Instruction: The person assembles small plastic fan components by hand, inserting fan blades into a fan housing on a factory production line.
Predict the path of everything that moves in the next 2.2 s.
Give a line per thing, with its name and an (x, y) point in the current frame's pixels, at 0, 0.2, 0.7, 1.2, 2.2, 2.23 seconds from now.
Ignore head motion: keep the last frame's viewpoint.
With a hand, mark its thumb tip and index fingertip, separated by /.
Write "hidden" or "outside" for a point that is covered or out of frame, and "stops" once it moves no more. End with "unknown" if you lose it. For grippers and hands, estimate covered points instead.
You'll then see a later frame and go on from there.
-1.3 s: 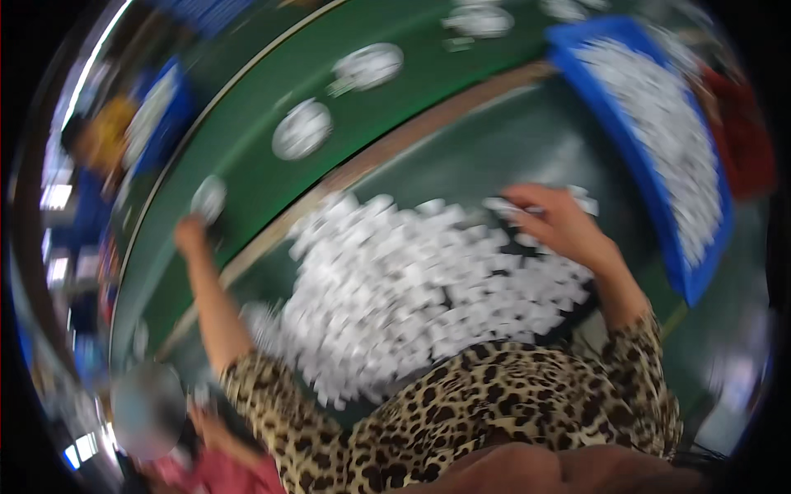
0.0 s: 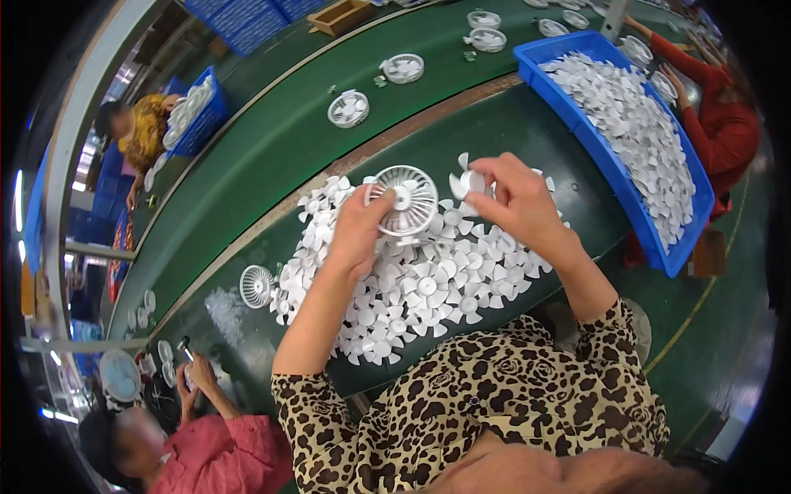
white round fan housing: (402, 200) (421, 201) (432, 232) (270, 156) (302, 134) (302, 134)
white plastic fan blade: (468, 184) (424, 207) (431, 236) (271, 155) (301, 132) (301, 132)
white round fan housing: (256, 287) (256, 287) (256, 287) (250, 286) (240, 286) (235, 286)
white plastic fan blade: hidden hidden hidden (541, 197) (492, 191) (493, 192)
left hand: (390, 190)/(395, 189) (399, 188)/(416, 197) (424, 231)/(416, 215) (262, 160)/(266, 160) (237, 267)/(232, 265) (231, 265)/(227, 265)
right hand: (472, 200)/(473, 172) (436, 225)/(435, 202) (437, 238)/(440, 214) (537, 191)/(536, 174) (502, 194)/(494, 192) (502, 195)/(494, 193)

